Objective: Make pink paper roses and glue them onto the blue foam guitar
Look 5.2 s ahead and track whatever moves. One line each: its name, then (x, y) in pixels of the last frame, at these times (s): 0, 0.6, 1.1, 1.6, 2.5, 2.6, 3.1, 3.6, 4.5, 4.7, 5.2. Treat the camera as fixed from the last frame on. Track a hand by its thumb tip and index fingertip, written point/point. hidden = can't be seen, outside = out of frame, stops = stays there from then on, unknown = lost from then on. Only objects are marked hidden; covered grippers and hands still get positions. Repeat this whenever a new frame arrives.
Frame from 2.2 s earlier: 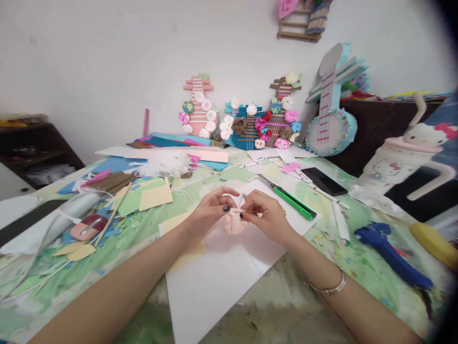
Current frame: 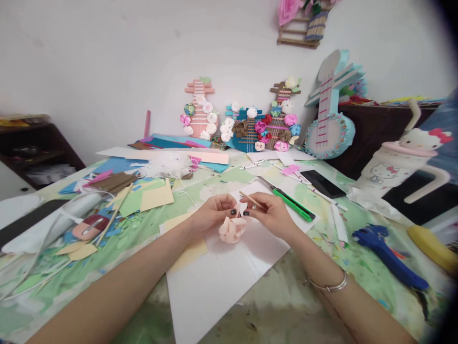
thin wooden skewer: (253, 202) (250, 206) (245, 209) (244, 214) (244, 209) (244, 209) (248, 207) (244, 207) (248, 206) (250, 207) (254, 207)
right hand: (245, 210)/(241, 204) (243, 212)/(247, 213) (242, 219)/(243, 218) (243, 219)/(248, 219) (244, 214)/(249, 215) (244, 214)/(249, 215) (244, 216)/(248, 214) (250, 208)/(240, 207) (248, 208)/(238, 204) (247, 209)/(245, 212) (245, 209)/(248, 213)

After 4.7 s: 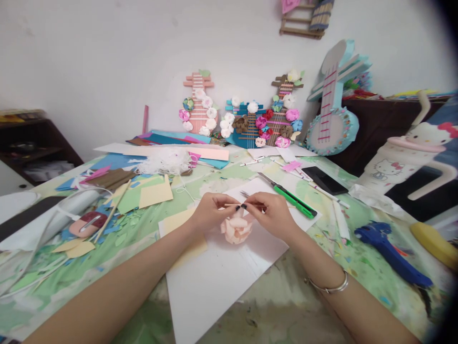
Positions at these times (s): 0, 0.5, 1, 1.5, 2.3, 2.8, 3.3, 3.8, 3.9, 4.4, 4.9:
left hand: (239, 209)/(241, 209) (241, 211)/(240, 211) (242, 210)/(238, 213) (242, 210)/(238, 216) (241, 210)/(239, 216) (238, 212)/(237, 216) (240, 215)/(236, 218) (241, 217)/(240, 218) (240, 213)/(240, 216) (241, 209)/(238, 212) (241, 208)/(238, 212)

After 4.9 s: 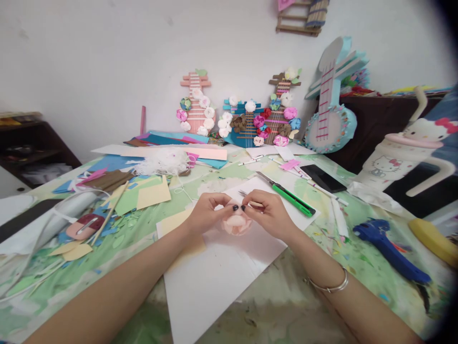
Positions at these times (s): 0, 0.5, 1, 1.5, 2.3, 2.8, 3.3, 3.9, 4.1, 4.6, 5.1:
pale pink paper rose: (236, 221) (234, 223) (233, 226) (230, 226) (232, 224) (233, 219) (234, 216) (237, 216) (237, 216) (236, 212) (231, 205)
left hand: (239, 208)/(236, 211) (236, 206)/(239, 207) (237, 207)/(239, 209) (233, 203)/(232, 214) (233, 209)/(239, 207) (235, 209)/(239, 207) (236, 206)/(240, 204) (236, 206)/(239, 204) (236, 206)/(239, 206) (233, 207)/(238, 205) (229, 207)/(236, 207)
right hand: (247, 208)/(245, 212) (246, 200)/(244, 205) (245, 201)/(250, 211) (241, 203)/(248, 210) (243, 203)/(250, 210) (243, 203)/(250, 206) (243, 202)/(251, 205) (245, 200)/(255, 203) (244, 201)/(255, 203) (245, 200)/(256, 204) (241, 202)/(252, 205)

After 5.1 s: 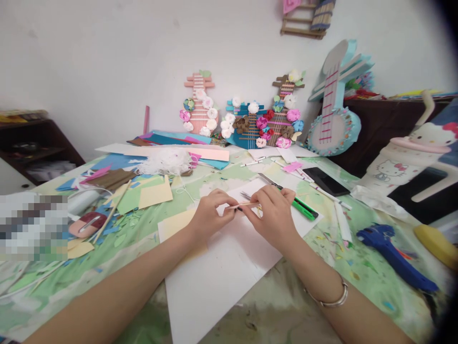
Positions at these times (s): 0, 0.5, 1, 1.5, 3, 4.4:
thin wooden skewer: (258, 203) (255, 203) (257, 202) (257, 202) (262, 182) (269, 187)
left hand: (231, 208)/(239, 208) (236, 210)/(240, 209) (234, 204)/(240, 204) (232, 208)/(239, 205) (232, 200)/(235, 199) (238, 204)/(238, 203)
right hand: (244, 203)/(255, 207) (245, 203)/(255, 206) (245, 202)/(257, 203) (244, 203)/(259, 205) (243, 207)/(240, 206) (239, 214)/(232, 213)

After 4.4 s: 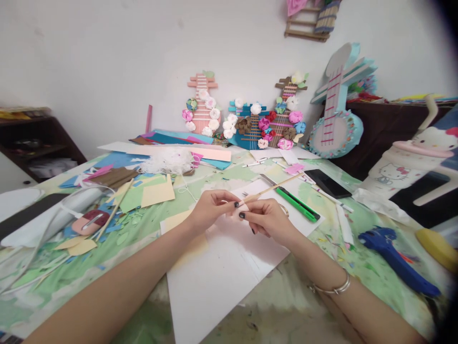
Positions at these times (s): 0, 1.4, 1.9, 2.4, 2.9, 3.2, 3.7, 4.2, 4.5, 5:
pale pink paper rose: (238, 208) (234, 195) (235, 195) (234, 194) stops
thin wooden skewer: (272, 188) (256, 199) stops
left hand: (241, 205)/(240, 204) (227, 199)/(231, 203) (228, 200)/(232, 203) (227, 201)/(231, 203) (225, 198)/(229, 203) (225, 198)/(228, 204) (224, 198)/(228, 205) (225, 197)/(228, 206) (225, 198)/(228, 206) (226, 199)/(230, 193)
right hand: (242, 215)/(235, 214) (255, 197)/(260, 204) (255, 197)/(259, 204) (255, 198)/(257, 200) (261, 194)/(262, 192) (258, 196)/(261, 195) (257, 199)/(259, 199) stops

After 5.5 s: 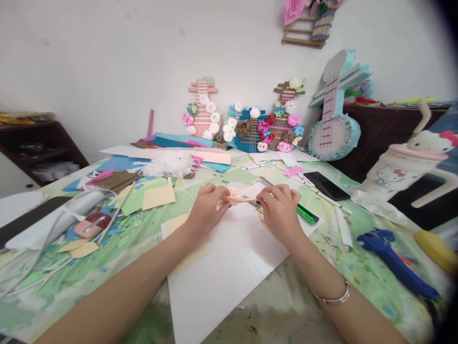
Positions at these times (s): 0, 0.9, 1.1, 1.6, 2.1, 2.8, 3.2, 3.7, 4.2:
pale pink paper rose: (230, 197) (230, 201) (230, 201) (228, 204) (226, 205) (226, 205) (225, 203) (238, 218) (238, 223)
thin wooden skewer: (255, 201) (258, 198) (258, 198) (257, 198) (257, 199) (258, 198) (268, 192) (270, 203) (272, 200)
left hand: (226, 201)/(228, 200) (230, 205)/(229, 205) (228, 205)/(229, 205) (233, 208)/(231, 206) (228, 206)/(231, 209) (224, 204)/(228, 204) (219, 199)/(222, 201) (238, 210)/(235, 210) (240, 211)/(238, 208)
right hand: (264, 198)/(259, 201) (271, 193)/(263, 197) (271, 192)/(264, 196) (269, 192)/(264, 196) (265, 194)/(262, 200) (263, 195)/(271, 204) (274, 192)/(278, 199) (248, 203)/(244, 205) (243, 212)/(244, 210)

